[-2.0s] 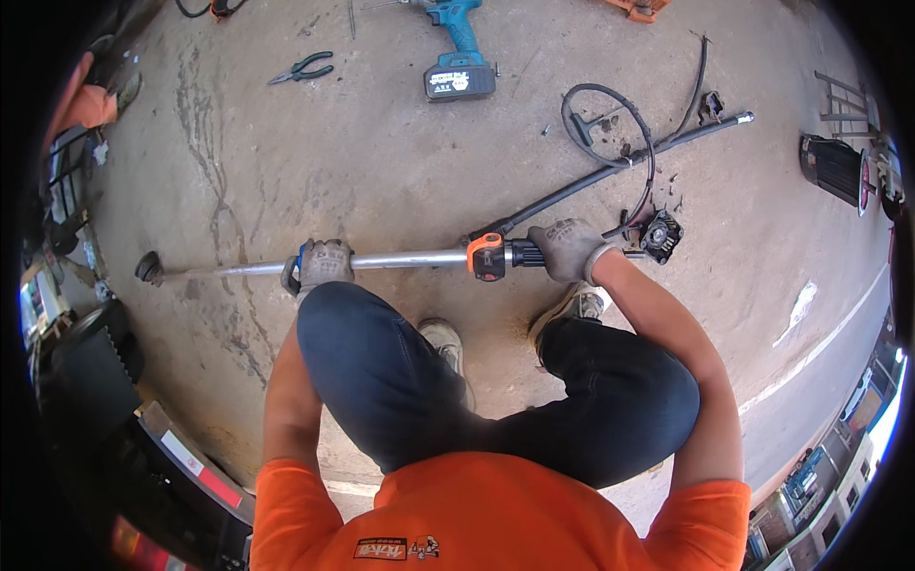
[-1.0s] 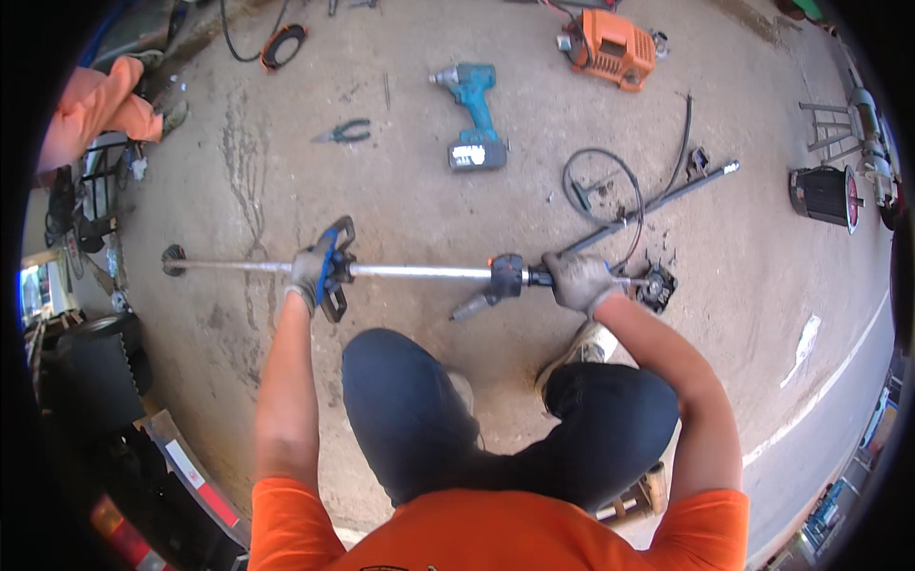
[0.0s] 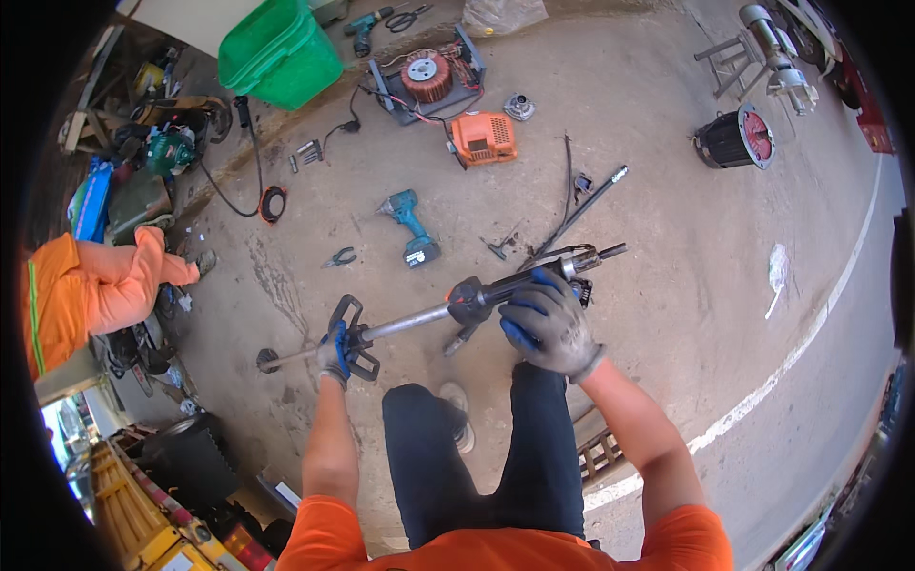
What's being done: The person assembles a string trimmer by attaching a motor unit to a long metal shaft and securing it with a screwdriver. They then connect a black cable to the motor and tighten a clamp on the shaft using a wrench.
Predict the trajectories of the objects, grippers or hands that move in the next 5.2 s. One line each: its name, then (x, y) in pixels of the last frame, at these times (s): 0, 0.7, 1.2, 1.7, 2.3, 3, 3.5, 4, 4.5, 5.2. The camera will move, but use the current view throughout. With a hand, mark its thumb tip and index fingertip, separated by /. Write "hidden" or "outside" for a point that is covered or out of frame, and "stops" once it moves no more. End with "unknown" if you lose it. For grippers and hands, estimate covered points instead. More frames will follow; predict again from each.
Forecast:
string trimmer shaft with handles: (405, 323) (421, 359) (385, 337) (397, 347) (416, 325) (440, 327) stops
black scissors: (406, 20) (406, 20) (406, 20) (406, 20) (406, 20) (406, 20) (406, 20) (406, 20) (419, 22) (525, 282)
left hand: (339, 325)/(348, 322) (356, 349)/(358, 358) (331, 327)/(336, 331) (344, 337)/(347, 344) (355, 341)/(354, 338) (365, 411)/(359, 407) (288, 315)/(287, 312) (390, 194)/(399, 183) (363, 142)/(374, 146) (363, 255)/(378, 248)
right hand: (516, 318)/(511, 302) (531, 323)/(539, 322) (507, 302)/(506, 285) (515, 302)/(527, 295) (503, 282)/(504, 285) (523, 367)/(526, 362) (544, 405)/(542, 403) (405, 73)/(425, 77) (403, 32)/(419, 34) (502, 292)/(499, 298)

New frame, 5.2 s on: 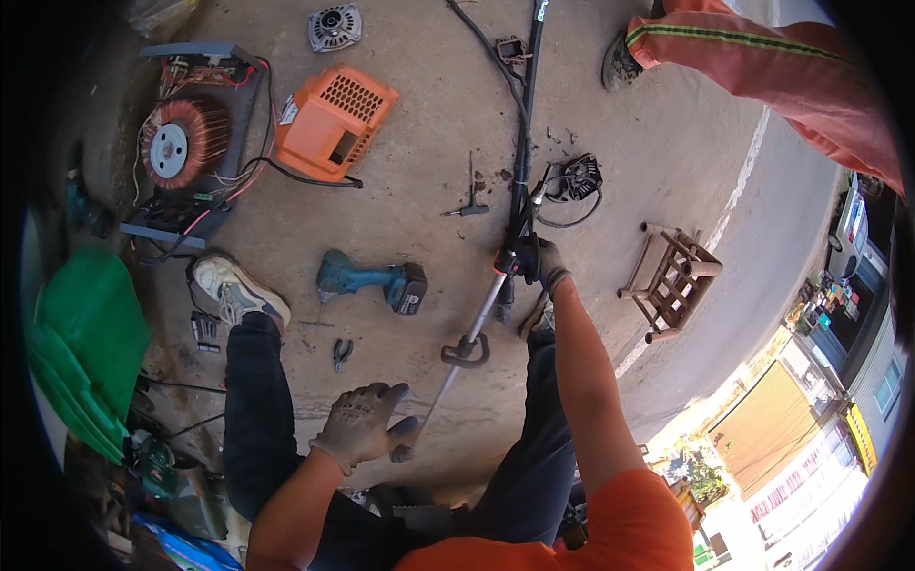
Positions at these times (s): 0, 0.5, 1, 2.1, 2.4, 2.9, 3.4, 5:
string trimmer shaft with handles: (485, 310) (485, 310) (485, 309) (457, 331) (445, 377) (435, 422) (445, 418) (352, 435)
black scissors: (532, 217) (531, 212) hidden (615, 303) (634, 364) (712, 396) (722, 381) (579, 256)
black trimmer cable: (526, 150) (526, 150) (526, 150) (526, 150) (526, 150) (526, 150) (526, 150) (506, 194)
left hand: (412, 425)/(403, 388) (412, 419)/(400, 385) (410, 417)/(397, 381) (487, 290)/(477, 282) (481, 348)/(470, 336) (456, 390)/(445, 383) (482, 398)/(445, 391) (341, 403)/(313, 407)
right hand: (515, 244)/(514, 247) (511, 225)/(513, 227) (516, 216)/(526, 220) (597, 310)/(596, 301) (623, 359)/(625, 350) (700, 395)/(696, 391) (708, 383)/(707, 379) (493, 160)/(491, 165)

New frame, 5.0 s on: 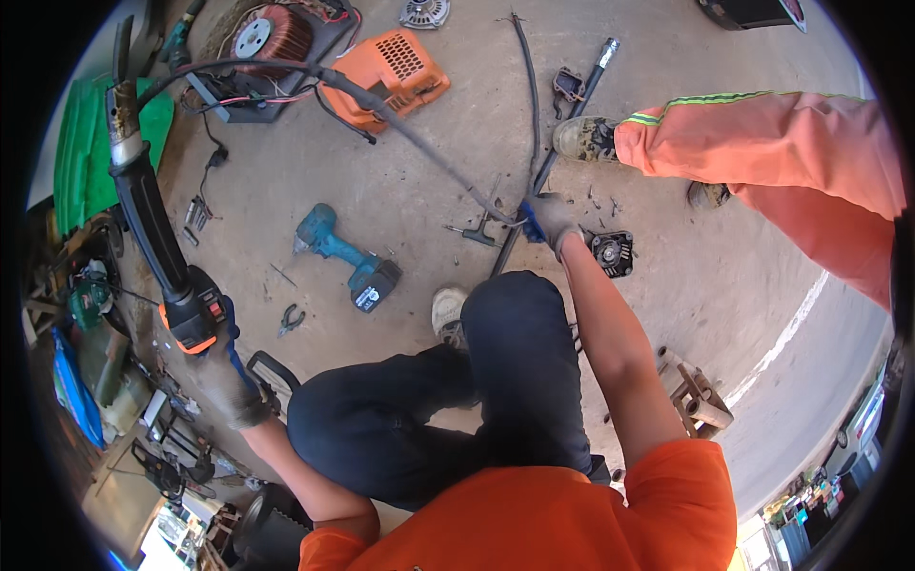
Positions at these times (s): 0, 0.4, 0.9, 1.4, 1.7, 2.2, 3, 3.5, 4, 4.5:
string trimmer shaft with handles: (222, 364) (307, 293) (356, 298) (360, 276) (360, 276) (360, 276) (360, 276) (362, 277) (360, 266) (192, 451)
black trimmer cable: (512, 223) (501, 234) (514, 239) (519, 231) (524, 227) (527, 221) (540, 237) (561, 235) (634, 219) hidden
left hand: (221, 313)/(199, 298) (325, 240)/(321, 240) (376, 244)/(365, 238) (525, 236)/(515, 217) (528, 228)/(520, 205) (528, 224)/(525, 209) (526, 225)/(523, 215) (389, 263)/(359, 236) (359, 304)/(339, 289) (181, 473)/(178, 459)
right hand: (521, 200)/(520, 209) (520, 205)/(524, 208) (528, 207)/(526, 202) (543, 212)/(537, 208) (538, 213)/(535, 209) (533, 213)/(537, 217) (538, 222)/(539, 228) (590, 190)/(585, 184) (666, 117)/(657, 96) unknown

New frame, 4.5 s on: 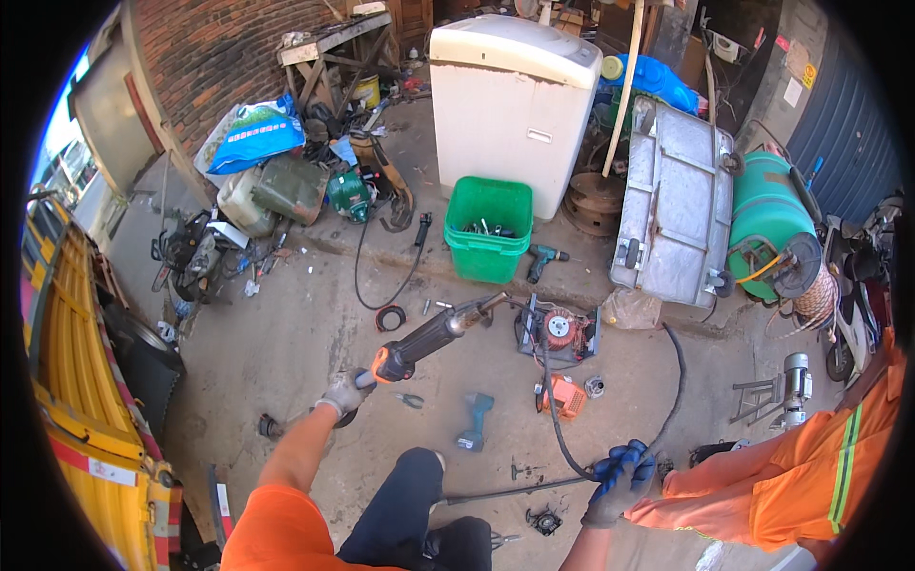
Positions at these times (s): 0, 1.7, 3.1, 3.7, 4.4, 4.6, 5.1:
string trimmer shaft with handles: (362, 381) (222, 2) (308, 29) (333, 33) (360, 31) (363, 31) (390, 14)
black trimmer cable: (593, 475) hidden outside (321, 21) outside stops
left hand: (375, 389)/(370, 379) outside (327, 18)/(327, 19) (337, 25)/(334, 29) (361, 20)/(359, 24) (367, 20)/(364, 24) (375, 7)/(371, 8)
right hand: (631, 452)/(634, 443) outside outside (340, 21)/(338, 24) outside/(345, 2) outside outside

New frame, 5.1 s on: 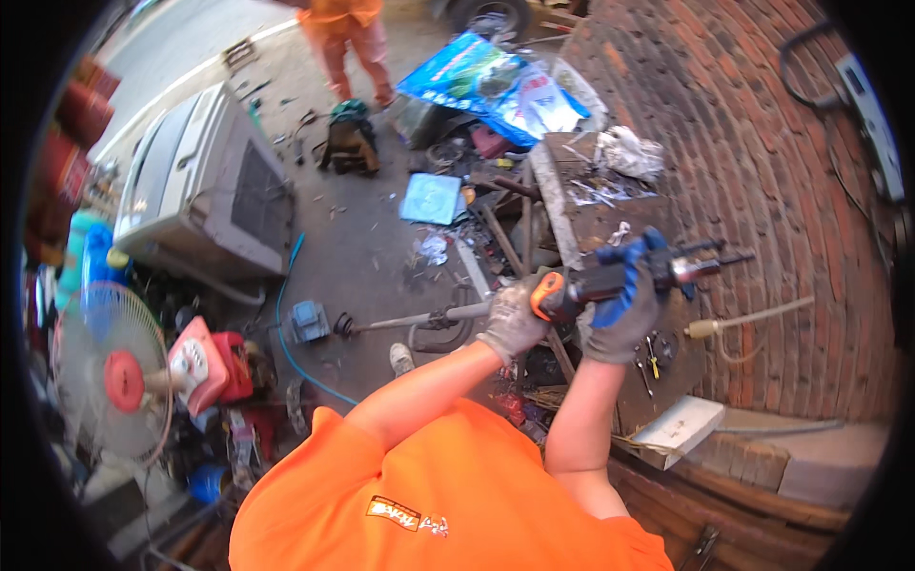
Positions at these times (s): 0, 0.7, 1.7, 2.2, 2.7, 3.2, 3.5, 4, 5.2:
string trimmer shaft with handles: (479, 308) (524, 317) (572, 304) (561, 300) (570, 281) (575, 277) (574, 287) (570, 276) (552, 278)
left hand: (557, 311)/(552, 284) (512, 328)/(500, 306) (543, 308)/(530, 297) (533, 312)/(518, 303) (545, 295)/(529, 287) (548, 289)/(533, 281) (543, 300)/(526, 292) (520, 290)/(510, 281) (475, 250)/(479, 257)
right hand: (638, 252)/(648, 230) (666, 280)/(659, 252) (699, 277)/(716, 257) (684, 310)/(706, 269) (709, 246)/(710, 236) (692, 235)/(708, 236) (691, 261)/(703, 257) (717, 284)/(717, 200) (695, 278)/(700, 273)

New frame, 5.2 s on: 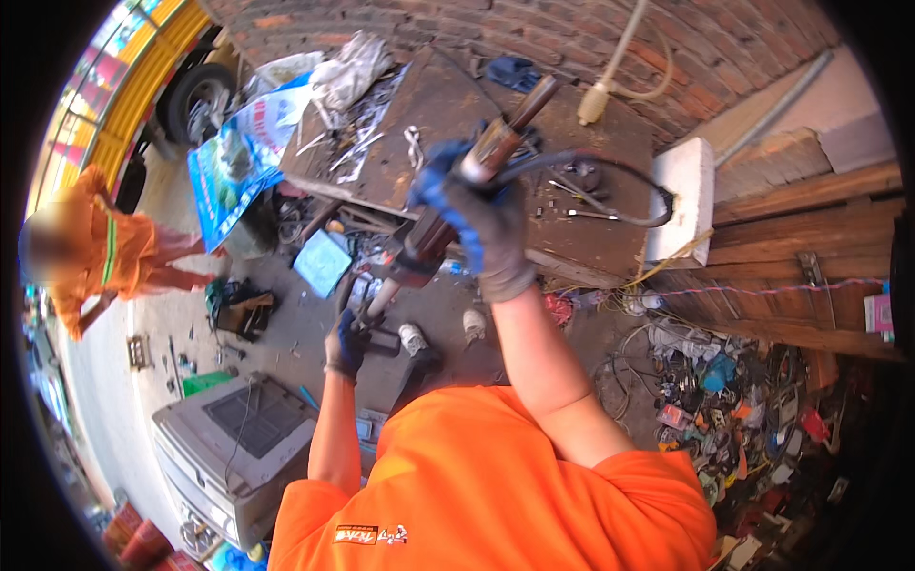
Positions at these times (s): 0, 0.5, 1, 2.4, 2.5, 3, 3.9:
string trimmer shaft with handles: (383, 297) (404, 236) (450, 231) (484, 240) (486, 242) (492, 244) (504, 261)
left hand: (348, 311)/(359, 306) (372, 262)/(384, 262) (394, 251)/(401, 251) (445, 191)/(442, 181) (441, 189)/(441, 175) (439, 188)/(441, 164) (489, 258)/(497, 237)
right hand: (434, 183)/(446, 150) outside (657, 116)/(625, 76) (617, 325)/(609, 313) (616, 323)/(608, 312) (611, 326)/(582, 318) (574, 324)/(586, 298)

